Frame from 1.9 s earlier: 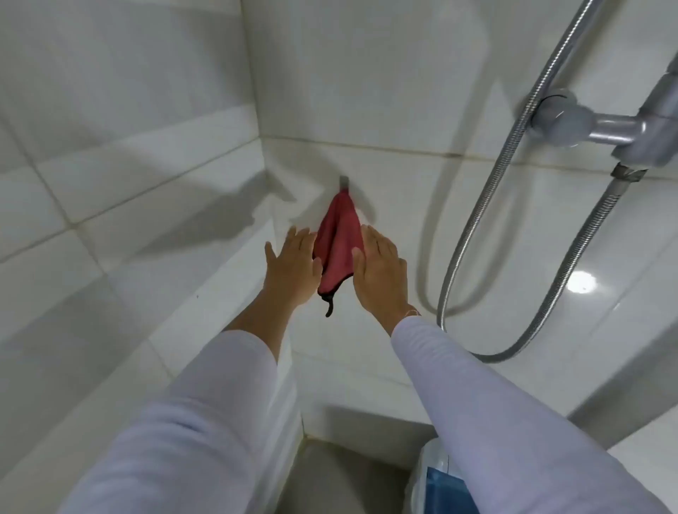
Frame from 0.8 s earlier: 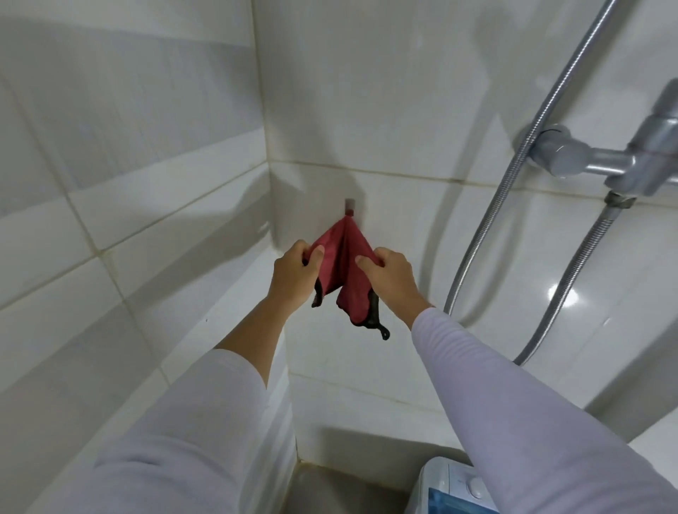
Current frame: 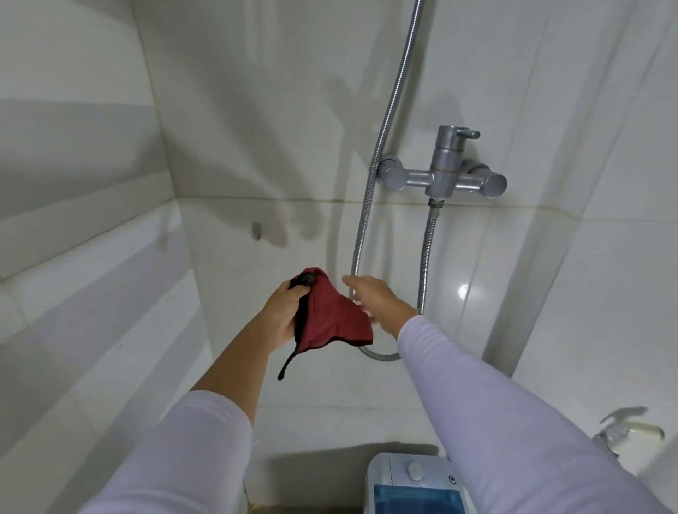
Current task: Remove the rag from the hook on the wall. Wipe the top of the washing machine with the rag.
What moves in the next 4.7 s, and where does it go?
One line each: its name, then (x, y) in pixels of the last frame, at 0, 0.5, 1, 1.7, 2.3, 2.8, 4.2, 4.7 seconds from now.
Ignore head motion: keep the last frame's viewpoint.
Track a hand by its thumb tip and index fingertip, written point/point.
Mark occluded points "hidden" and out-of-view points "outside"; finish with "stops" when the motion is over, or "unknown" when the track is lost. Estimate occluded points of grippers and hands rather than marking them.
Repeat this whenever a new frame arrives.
red rag with black trim: (329, 315) (448, 423) (444, 456) (456, 502) (472, 484) (448, 462) outside (470, 507)
left hand: (310, 287)/(311, 281) (446, 405)/(417, 383) (441, 453)/(427, 444) (438, 464)/(448, 487) (429, 512)/(422, 489) (420, 511)/(414, 471) (421, 513)/(413, 472) outside/(414, 489)
right hand: (344, 279)/(343, 290) (463, 410)/(452, 393) (455, 457)/(458, 454) (458, 477)/(448, 479) (476, 486)/(469, 472) (456, 467)/(447, 457) (489, 513)/(468, 509) (469, 506)/(462, 497)

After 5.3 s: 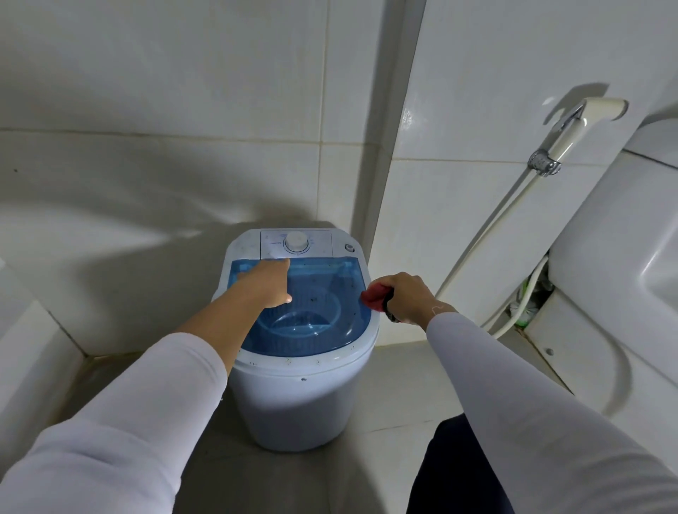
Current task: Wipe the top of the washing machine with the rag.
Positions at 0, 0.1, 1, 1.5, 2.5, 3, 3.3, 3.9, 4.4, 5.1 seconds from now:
red rag with black trim: (378, 298) (381, 304) (380, 318) (359, 350) (275, 366) (334, 309) (305, 300) (258, 346) (260, 346) (223, 302)
left hand: (289, 299)/(284, 264) (289, 299)/(285, 265) (278, 321)/(268, 294) (278, 320)/(268, 295) (278, 314)/(263, 278) (274, 359)/(193, 338) (299, 361)/(209, 354) stops
right hand: (369, 297)/(363, 297) (370, 305)/(365, 305) (389, 322)/(365, 314) (373, 352)/(349, 336) (276, 365)/(257, 341) (332, 304)/(314, 304) (303, 305)/(287, 302) (272, 329)/(241, 357) (279, 321)/(259, 357) (247, 285)/(216, 307)

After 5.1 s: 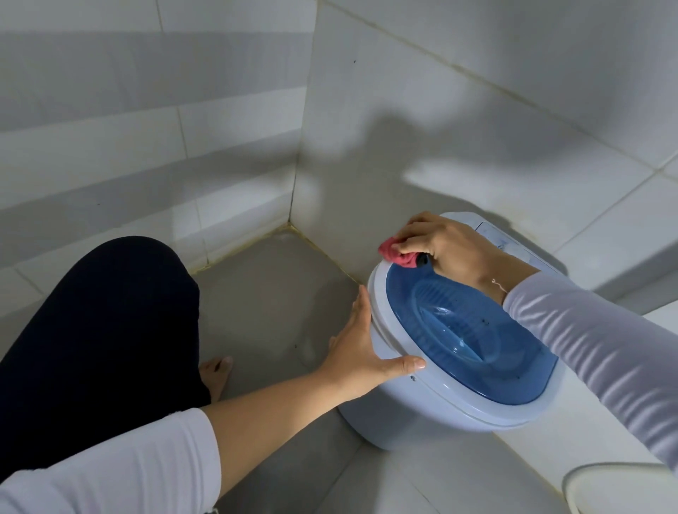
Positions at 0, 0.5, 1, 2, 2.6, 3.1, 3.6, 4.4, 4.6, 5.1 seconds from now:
red rag with black trim: (404, 253) (414, 228) (415, 241) (448, 231) (477, 208) (515, 211) (480, 225) (544, 215) (517, 227) (536, 248)
left hand: (427, 361)/(365, 282) (407, 277)/(377, 221) (408, 279)/(387, 225) (429, 254)/(428, 217) (427, 258)/(428, 220) (427, 256)/(429, 221) (427, 256)/(429, 220) (453, 247)/(449, 225) (461, 252)/(465, 223) (462, 253)/(463, 224)
right hand: (433, 256)/(395, 252) (438, 232)/(398, 215) (430, 247)/(404, 236) (460, 235)/(440, 221) (488, 205)/(478, 203) (526, 215)/(514, 200) (501, 230)/(471, 220) (580, 214)/(538, 211) (536, 232)/(506, 218) (541, 252)/(521, 243)

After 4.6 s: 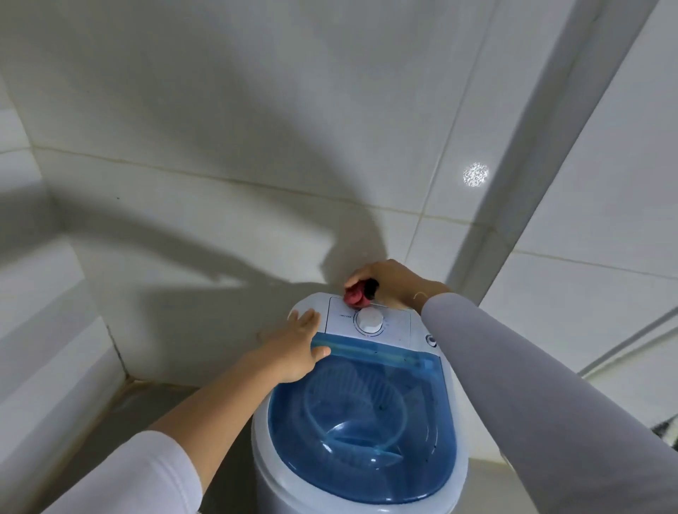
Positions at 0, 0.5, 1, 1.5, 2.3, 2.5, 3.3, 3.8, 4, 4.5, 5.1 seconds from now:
red rag with black trim: (359, 294) (382, 302) (394, 324) (392, 344) (360, 310) (365, 323) (296, 335) (295, 341) (298, 342) (324, 351) (399, 364)
left hand: (328, 344)/(317, 309) (329, 342)/(316, 308) (331, 345)/(318, 308) (332, 347)/(318, 309) (329, 344)/(317, 309) (327, 346)/(316, 309) (293, 416)/(251, 360) (292, 421)/(262, 366) (291, 420)/(264, 367) (292, 421)/(267, 369) (299, 432)/(271, 373)
right hand: (375, 291)/(347, 289) (387, 304)/(369, 302) (406, 323)/(384, 315) (399, 351)/(379, 338) (358, 314)/(351, 312) (370, 328)/(354, 326) (314, 330)/(288, 330) (278, 352)/(289, 328) (287, 355)/(291, 332) (326, 356)/(322, 333) (397, 365)/(396, 353)

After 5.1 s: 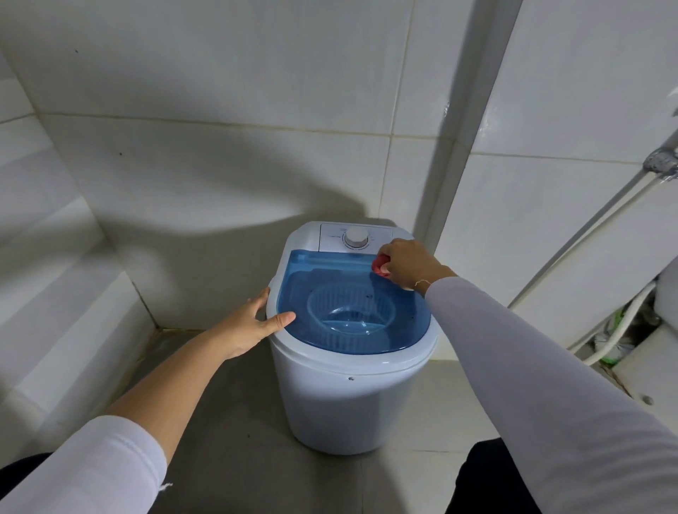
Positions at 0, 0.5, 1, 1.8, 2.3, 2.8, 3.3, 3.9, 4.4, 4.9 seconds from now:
red rag with black trim: (382, 266) (426, 270) (291, 263) (305, 281) (344, 280) (396, 286) (428, 284) (283, 292) (305, 297) (346, 301)
left hand: (300, 309)/(276, 285) (301, 309)/(281, 286) (298, 310)/(272, 285) (295, 310)/(271, 283) (297, 311)/(275, 284) (297, 310)/(273, 286) (296, 309)/(279, 287) (308, 331)/(280, 293) stops
right hand: (380, 265)/(380, 259) (424, 266)/(420, 262) (291, 263)/(283, 247) (302, 285)/(298, 270) (343, 282)/(336, 272) (397, 291)/(389, 282) (427, 284)/(419, 272) (276, 298)/(274, 278) (301, 300)/(294, 285) (346, 305)/(335, 290)

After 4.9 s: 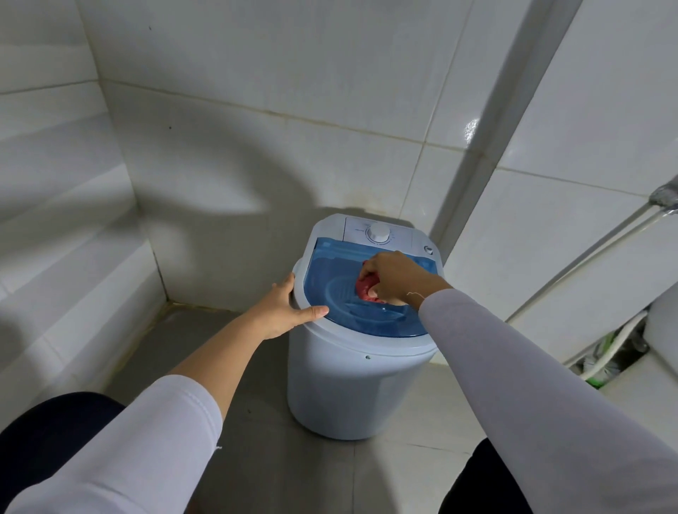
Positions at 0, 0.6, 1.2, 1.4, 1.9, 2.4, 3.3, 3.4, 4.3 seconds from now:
red rag with black trim: (369, 287) (422, 301) (434, 284) (374, 278) (334, 303) (368, 321) (426, 322) (431, 320) (377, 282)
left hand: (328, 309)/(293, 271) (337, 309)/(297, 272) (315, 284)/(293, 266) (307, 276)/(293, 262) (308, 278)/(296, 263) (329, 295)/(296, 264) (332, 304)/(298, 265) stops
right hand: (370, 291)/(359, 277) (424, 301)/(410, 294) (431, 283)/(421, 270) (367, 275)/(359, 260) (324, 306)/(317, 291) (375, 324)/(353, 315) (433, 325)/(412, 314) (435, 323)/(416, 313) (378, 292)/(369, 268)

